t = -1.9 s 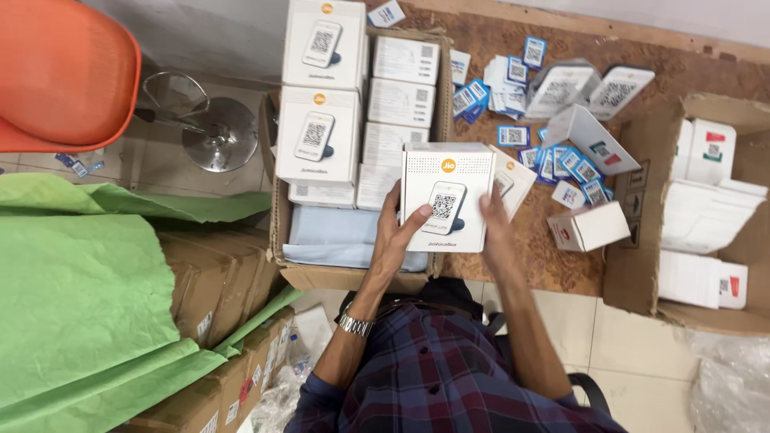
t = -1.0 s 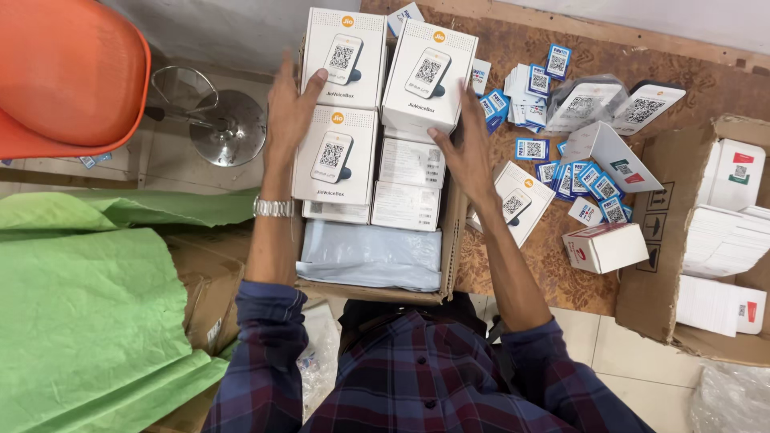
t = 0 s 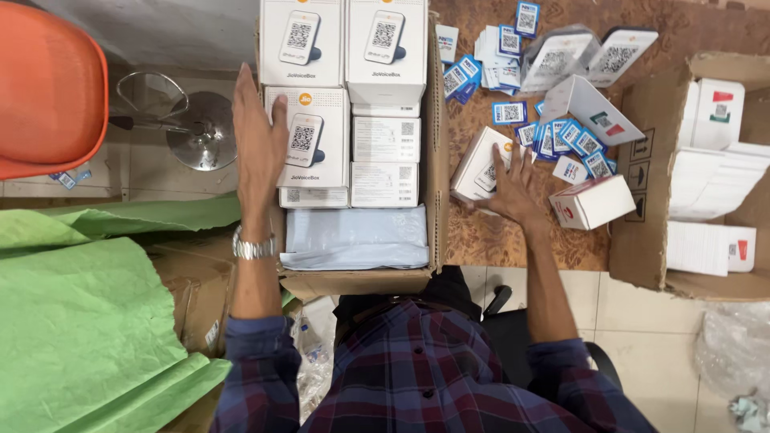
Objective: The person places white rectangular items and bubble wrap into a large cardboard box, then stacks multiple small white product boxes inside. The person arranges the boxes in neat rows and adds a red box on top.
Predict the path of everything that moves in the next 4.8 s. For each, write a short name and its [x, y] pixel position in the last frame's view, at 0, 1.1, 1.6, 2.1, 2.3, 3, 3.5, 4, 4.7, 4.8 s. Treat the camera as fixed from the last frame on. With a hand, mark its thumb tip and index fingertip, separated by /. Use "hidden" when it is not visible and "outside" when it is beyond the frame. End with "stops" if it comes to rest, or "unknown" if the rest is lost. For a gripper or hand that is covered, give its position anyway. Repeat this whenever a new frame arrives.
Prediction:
white JioVoiceBox product box: [487, 171] [516, 190] [385, 159] [386, 155] [387, 151] [382, 149] [387, 144] [385, 148] [388, 142] [383, 141]
left hand: [283, 97]/[243, 69] [348, 149]/[282, 106] [312, 156]/[258, 115] [304, 153]/[263, 108] [300, 150]/[263, 104] [392, 179]/[374, 142] [384, 194]/[401, 164] [387, 205]/[406, 184] [379, 198]/[404, 171] [363, 199]/[388, 175]
right hand: [472, 205]/[496, 142] [517, 240]/[560, 174] [390, 222]/[405, 162] [394, 201]/[412, 173] [396, 201]/[414, 179] [412, 178]/[419, 147] [409, 157]/[422, 131] [403, 141]/[429, 119] [419, 137]/[430, 119] [421, 132]/[435, 111]

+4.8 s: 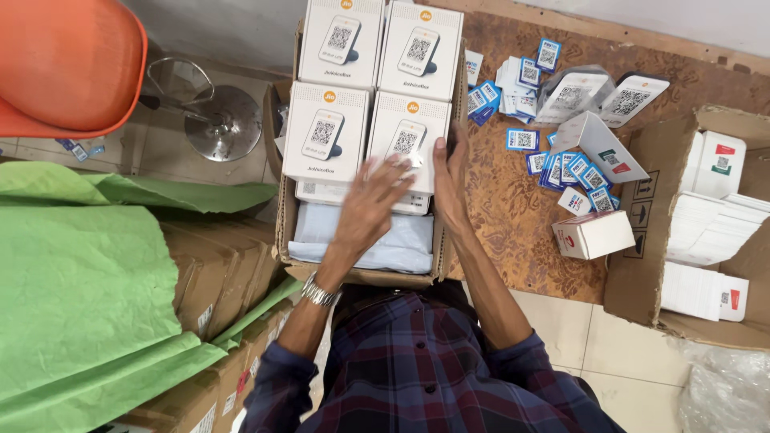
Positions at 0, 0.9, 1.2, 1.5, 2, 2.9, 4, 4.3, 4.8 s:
red and white soundbox carton: [593, 235] [593, 235] [593, 235] [609, 241] [590, 234] [515, 256] [408, 237] [406, 243] [411, 246]
left hand: [381, 193]/[408, 173] [309, 132]/[290, 100] [419, 204]/[452, 170] [487, 221]/[519, 196] [532, 238]/[546, 216] [512, 289]/[474, 224] [398, 279]/[378, 207] [395, 284]/[382, 208] [397, 280]/[379, 214]
right hand: [445, 138]/[459, 122] [466, 132]/[482, 106] [524, 217]/[534, 197] [604, 239]/[638, 230] [589, 256]/[633, 224] [536, 287]/[541, 227] [410, 284]/[434, 207] [417, 286]/[420, 221] [428, 290]/[420, 227]

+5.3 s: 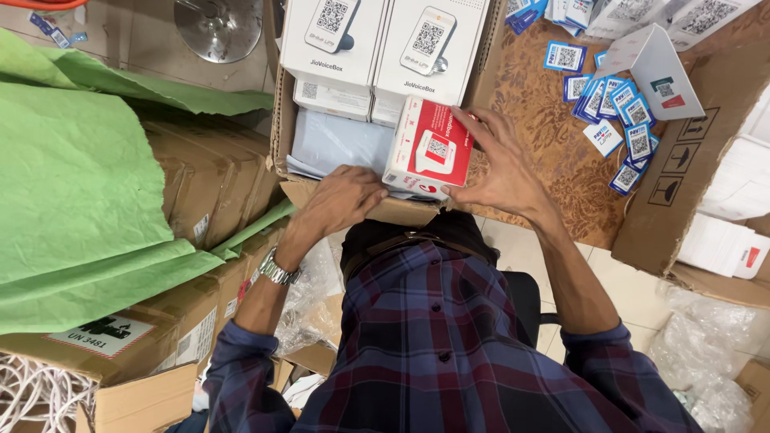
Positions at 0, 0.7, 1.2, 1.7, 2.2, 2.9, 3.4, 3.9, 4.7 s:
red and white soundbox carton: [430, 148] [414, 161] [415, 160] [410, 163] stops
QR speaker device in clear plastic bag: [626, 12] [626, 12] [626, 12] [626, 12] [617, 11] outside [612, 89] [570, 141] [532, 146]
left hand: [382, 195]/[383, 193] [370, 195]/[376, 189] [385, 170]/[386, 142] [492, 193]/[531, 166] [541, 169]/[575, 140] [578, 113]/[605, 87] [615, 92]/[607, 61] [550, 131]/[545, 127] [507, 132]/[501, 138]
right hand: [453, 198]/[457, 113] [426, 207]/[423, 144] [439, 190]/[451, 131] [574, 149]/[583, 130] [661, 24]/outside outside outside [728, 108]/[725, 103] [687, 169]/[698, 156]

